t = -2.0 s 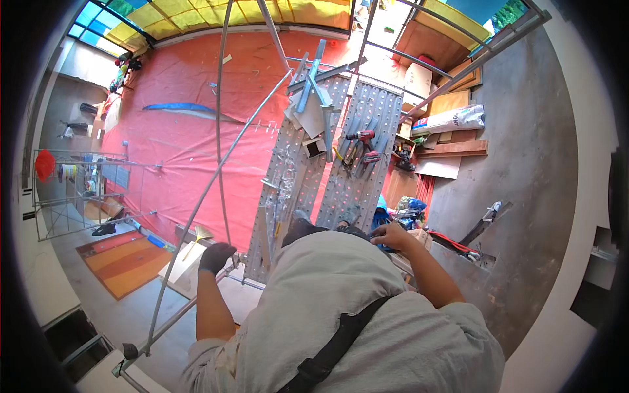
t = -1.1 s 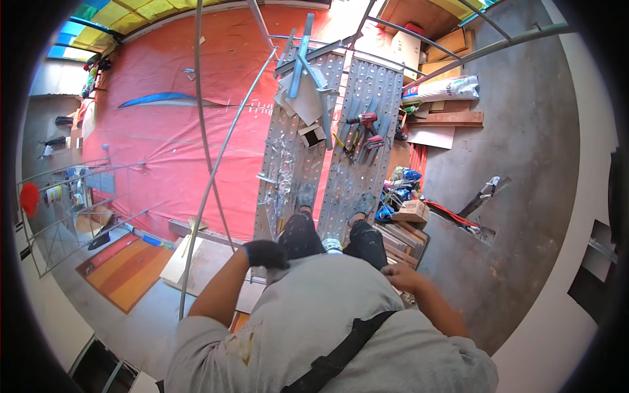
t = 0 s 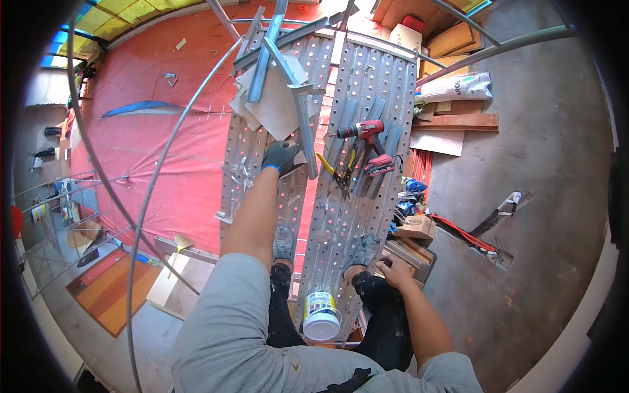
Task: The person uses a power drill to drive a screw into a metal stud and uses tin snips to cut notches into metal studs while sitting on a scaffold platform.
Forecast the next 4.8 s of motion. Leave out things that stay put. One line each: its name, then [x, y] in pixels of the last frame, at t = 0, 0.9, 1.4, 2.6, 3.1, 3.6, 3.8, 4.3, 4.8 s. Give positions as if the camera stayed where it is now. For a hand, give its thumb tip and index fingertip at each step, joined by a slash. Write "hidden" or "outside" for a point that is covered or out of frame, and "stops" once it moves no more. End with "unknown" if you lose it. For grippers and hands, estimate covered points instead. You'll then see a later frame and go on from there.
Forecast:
red cordless drill: [374, 141] [374, 141] [374, 141] [377, 145] [380, 143] [374, 188] [357, 225] [340, 239] [338, 235]
metal stud with cross tabs: [302, 113] [302, 115] [306, 112] [442, 233] [449, 233] [457, 240] [459, 241] [456, 244] [461, 248]
left hand: [297, 146]/[289, 150] [308, 117]/[298, 113] [301, 105]/[305, 96] [386, 180]/[381, 154] [389, 164]/[388, 149] [379, 219]/[381, 191] [358, 247]/[362, 226] [327, 262]/[335, 247] [343, 247]/[330, 232]
right hand: [377, 263]/[381, 259] [381, 243]/[383, 235] [381, 246]/[380, 242] [428, 225]/[427, 219] [432, 230]/[426, 219] [436, 230]/[438, 219] [438, 229]/[439, 219] [437, 233]/[439, 225] [445, 239]/[443, 229]

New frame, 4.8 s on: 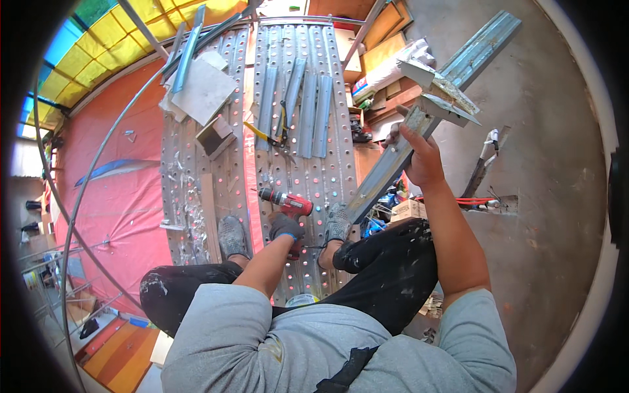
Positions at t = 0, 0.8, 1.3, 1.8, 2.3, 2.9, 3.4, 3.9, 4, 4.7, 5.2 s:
red cordless drill: [291, 213] [246, 162] [259, 217] [265, 213] [261, 211] [268, 215] [269, 216] [270, 216] [271, 218] [260, 215] [265, 214]
metal stud with cross tabs: [429, 110] [446, 118] [441, 92] [434, 93] [430, 92] [429, 87] [426, 87] [425, 85] [425, 86] [440, 92] [454, 96]
left hand: [302, 228]/[283, 216] [260, 186]/[256, 169] [273, 250]/[275, 219] [286, 241]/[286, 211] [282, 240]/[280, 219] [289, 246]/[287, 214] [290, 247]/[285, 216] [290, 248]/[285, 217] [292, 249]/[288, 219] [280, 244]/[279, 214] [280, 247]/[275, 217]
right hand: [403, 123]/[396, 119] [427, 115]/[415, 113] [423, 82]/[409, 82] [416, 83]/[405, 83] [412, 84]/[403, 83] [406, 83]/[395, 86] [407, 83]/[395, 86] [403, 81]/[393, 86] [403, 81]/[393, 86] [418, 84]/[398, 82] [429, 84]/[413, 84]

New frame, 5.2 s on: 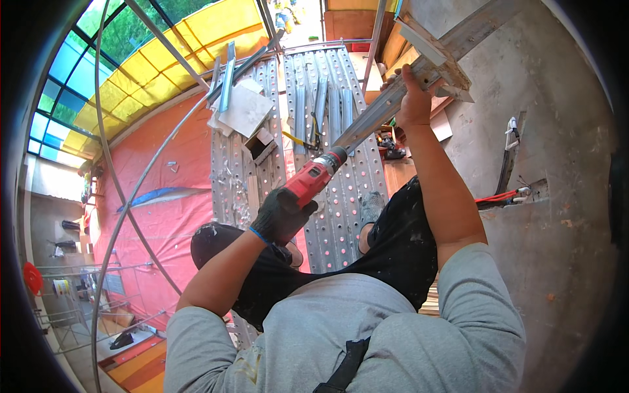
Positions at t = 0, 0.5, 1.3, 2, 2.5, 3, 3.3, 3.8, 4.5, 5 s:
metal stud with cross tabs: [426, 69] [416, 66] [410, 68] [414, 70] [433, 67] [391, 65] [376, 68] [373, 68] [373, 71] [378, 74]
left hand: [315, 206]/[311, 184] [316, 203]/[312, 184] [316, 203]/[310, 186] [312, 203]/[310, 187] [307, 213]/[304, 196] [312, 203]/[308, 176] [315, 200]/[310, 172] [311, 200]/[308, 175] [313, 200]/[306, 180] [312, 201]/[309, 181]
right hand: [403, 64]/[396, 69] [392, 66]/[387, 71] [385, 68]/[379, 72] [391, 69]/[382, 72] [411, 60]/[405, 66] [366, 79]/[365, 83] [356, 83]/[354, 87] [352, 86]/[349, 92] [352, 95]/[346, 93] [353, 85]/[352, 88]

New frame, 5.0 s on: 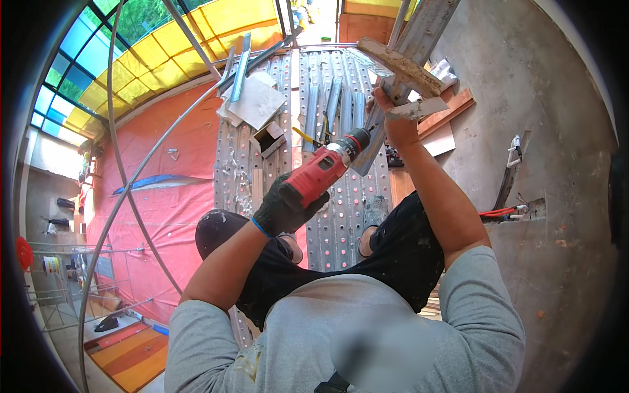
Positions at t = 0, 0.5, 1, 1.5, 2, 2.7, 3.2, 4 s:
red cordless drill: [316, 180] [311, 179] [298, 171] [310, 178] [313, 181] [305, 174] [299, 168] [292, 168]
metal stud with cross tabs: [400, 81] [390, 80] [398, 78] [407, 72] [405, 71] [399, 75] [363, 80] [356, 84]
left hand: [325, 197]/[324, 177] [321, 197]/[319, 178] [313, 188]/[309, 171] [320, 199]/[319, 176] [320, 199]/[321, 178] [317, 195]/[314, 175] [315, 185]/[309, 162] [312, 187]/[308, 161]
right hand: [375, 88]/[373, 91] [368, 93]/[371, 92] [376, 91]/[376, 86] [386, 82]/[379, 87] [384, 83]/[377, 89] [379, 88]/[378, 91] [382, 85]/[360, 98] [371, 82]/[354, 95]

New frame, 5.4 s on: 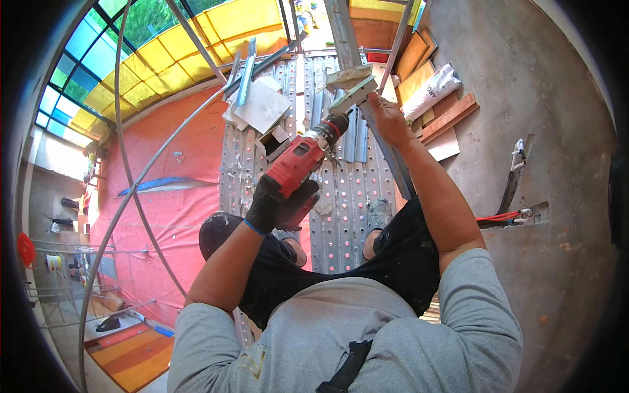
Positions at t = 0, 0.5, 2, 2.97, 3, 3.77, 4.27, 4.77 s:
red cordless drill: [296, 170] [299, 171] [294, 172] [317, 205] [316, 205] [337, 208] [338, 195] [333, 201]
metal stud with cross tabs: [358, 88] [360, 87] [382, 74] [366, 83] [365, 84] [363, 116] [366, 119] [315, 124]
left hand: [314, 188]/[306, 162] [315, 189]/[310, 165] [310, 184]/[302, 166] [325, 209]/[324, 204] [326, 209]/[325, 204] [342, 205]/[340, 200] [353, 195]/[345, 184] [300, 130]/[297, 120]
right hand: [371, 90]/[360, 97] [372, 90]/[359, 102] [384, 97]/[401, 73] [382, 106]/[390, 83] [382, 108]/[390, 85] [381, 136]/[385, 113] [382, 140]/[389, 117] [346, 144]/[344, 109]

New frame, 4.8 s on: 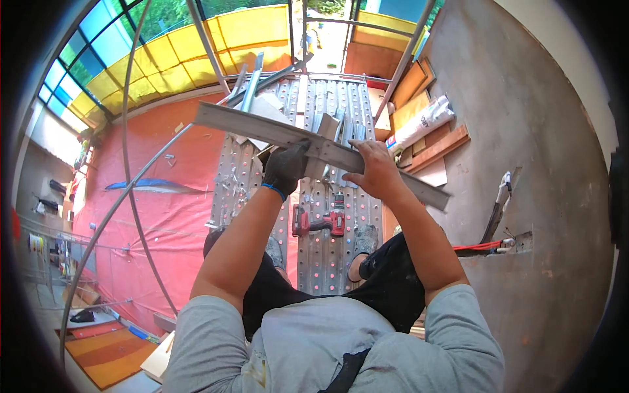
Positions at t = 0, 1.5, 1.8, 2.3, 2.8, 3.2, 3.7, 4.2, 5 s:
metal stud with cross tabs: [323, 149] [338, 132] [364, 115] [373, 132] [390, 107] [382, 63] [338, 87] [349, 96] [391, 72]
yellow-handled tin snips: [327, 180] [327, 180] [327, 180] [329, 173] [331, 156] [343, 131] [335, 160] [339, 163] [314, 161]
left hand: [307, 153]/[305, 143] [314, 139]/[317, 128] [296, 162]/[295, 157] [319, 172]/[319, 172] [317, 159]/[317, 156] [329, 150]/[328, 158] [324, 174]/[319, 162] [349, 203]/[325, 152] [323, 181]/[318, 174]
right hand: [349, 171]/[352, 140] [390, 172]/[395, 149] [396, 166]/[409, 154] [397, 176]/[413, 167] [402, 161]/[418, 158] [388, 132]/[392, 122] [355, 165]/[350, 151] [350, 165]/[343, 151] [393, 142]/[408, 127]

